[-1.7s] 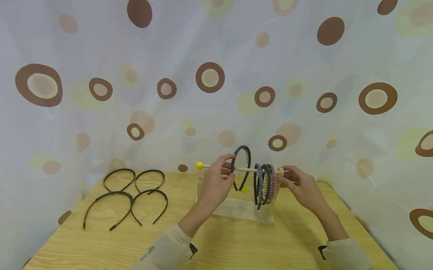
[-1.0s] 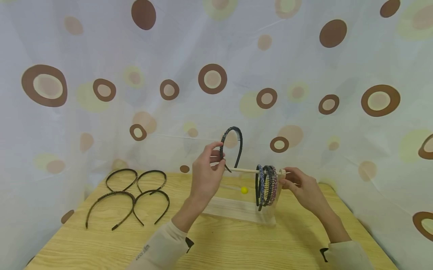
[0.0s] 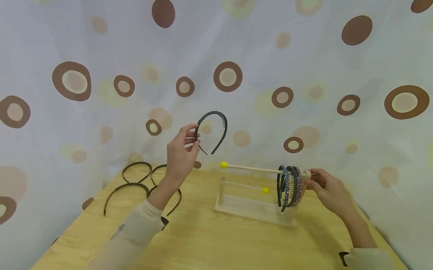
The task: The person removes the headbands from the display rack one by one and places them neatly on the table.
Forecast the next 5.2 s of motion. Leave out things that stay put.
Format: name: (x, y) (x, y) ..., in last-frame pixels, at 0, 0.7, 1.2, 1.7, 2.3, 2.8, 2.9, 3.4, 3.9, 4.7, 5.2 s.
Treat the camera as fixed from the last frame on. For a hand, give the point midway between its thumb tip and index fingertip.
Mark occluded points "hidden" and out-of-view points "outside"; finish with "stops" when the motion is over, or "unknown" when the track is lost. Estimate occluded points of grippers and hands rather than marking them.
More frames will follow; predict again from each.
black toothed headband with small stones: (211, 132) (197, 163) (193, 175) stops
blue beaded headband: (283, 187) (283, 187) (283, 187) (283, 187) (283, 187) (283, 187) (283, 187) (283, 187) (283, 187) (290, 177) (286, 178)
left hand: (206, 134) (194, 157) (189, 168) (186, 171) (186, 172) (189, 169) (194, 169) (234, 179) (283, 187) (295, 180) (293, 181)

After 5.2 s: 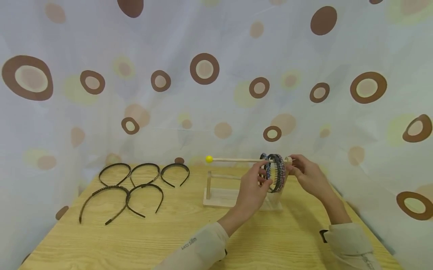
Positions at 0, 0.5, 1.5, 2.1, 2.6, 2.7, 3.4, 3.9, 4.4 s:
blue beaded headband: (265, 170) (265, 169) (262, 156) (258, 145) (250, 136) (248, 137) (210, 147) (183, 163) (173, 184)
left hand: (274, 169) (270, 169) (265, 157) (260, 148) (250, 141) (247, 141) (203, 150) (174, 161) (169, 176)

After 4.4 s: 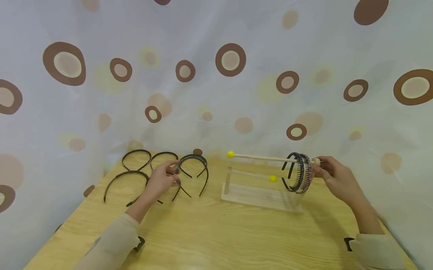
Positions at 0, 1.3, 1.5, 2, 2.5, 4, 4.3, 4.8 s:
blue beaded headband: (192, 175) (196, 190) stops
black comb headband: (294, 172) (294, 172) (294, 172) (294, 172) (294, 172) (296, 170) (294, 165) (285, 155)
left hand: (188, 167) (187, 178) (193, 176) (233, 173) (292, 175) (309, 174) (304, 167) (294, 151)

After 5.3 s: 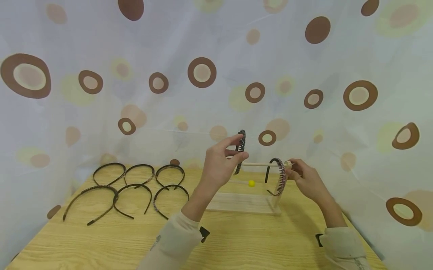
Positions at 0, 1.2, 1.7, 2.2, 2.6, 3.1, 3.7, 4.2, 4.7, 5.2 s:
black comb headband: (241, 151) (206, 138) (189, 148) (192, 163) (198, 172) (199, 176) (203, 178) stops
wooden display rack with yellow knobs: (247, 187) (247, 187) (248, 187) (255, 187) stops
left hand: (250, 144) (196, 124) (181, 136) (187, 152) (196, 158) (198, 164) (199, 167) (205, 158) (231, 151) (275, 187)
right hand: (288, 164) (288, 163) (290, 164) (297, 164) stops

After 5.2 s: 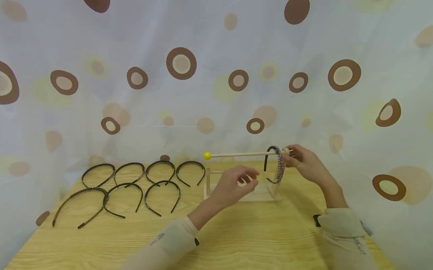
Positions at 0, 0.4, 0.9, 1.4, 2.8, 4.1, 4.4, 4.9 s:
pink beaded headband: (275, 164) (275, 164) (276, 166) (274, 166) (261, 151) (222, 131) (203, 140) (194, 180)
wooden display rack with yellow knobs: (246, 176) (245, 176) (245, 177) (245, 177) (246, 176) (264, 176) (270, 176) (270, 176)
left hand: (261, 176) (277, 177) (283, 177) (276, 173) (258, 155) (214, 136) (195, 141) (188, 169)
right hand: (285, 152) (286, 152) (286, 152) (286, 152) (285, 152) (303, 150) (309, 149) (309, 149)

